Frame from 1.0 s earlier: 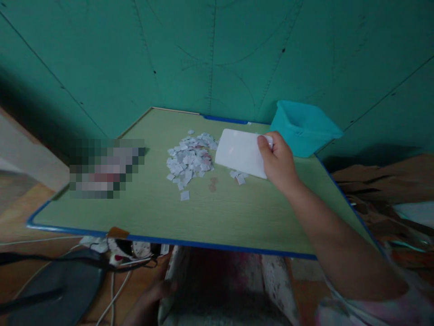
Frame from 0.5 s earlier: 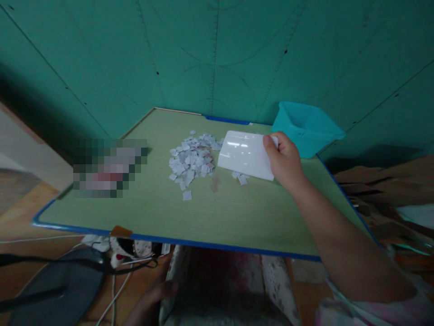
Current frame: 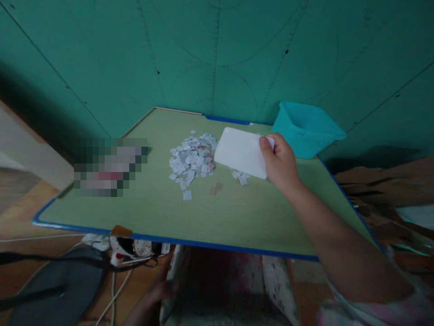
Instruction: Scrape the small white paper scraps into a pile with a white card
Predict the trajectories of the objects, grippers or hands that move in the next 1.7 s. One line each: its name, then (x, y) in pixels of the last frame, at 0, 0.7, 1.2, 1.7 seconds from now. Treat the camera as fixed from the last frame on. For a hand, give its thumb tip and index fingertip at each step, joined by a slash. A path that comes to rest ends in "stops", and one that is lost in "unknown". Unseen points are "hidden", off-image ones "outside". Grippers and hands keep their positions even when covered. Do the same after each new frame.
white card: (243, 152) (237, 155) (242, 161) (237, 163)
right hand: (262, 139)/(262, 146) (254, 142)/(254, 148) (256, 142)/(256, 150) (253, 145)/(252, 152)

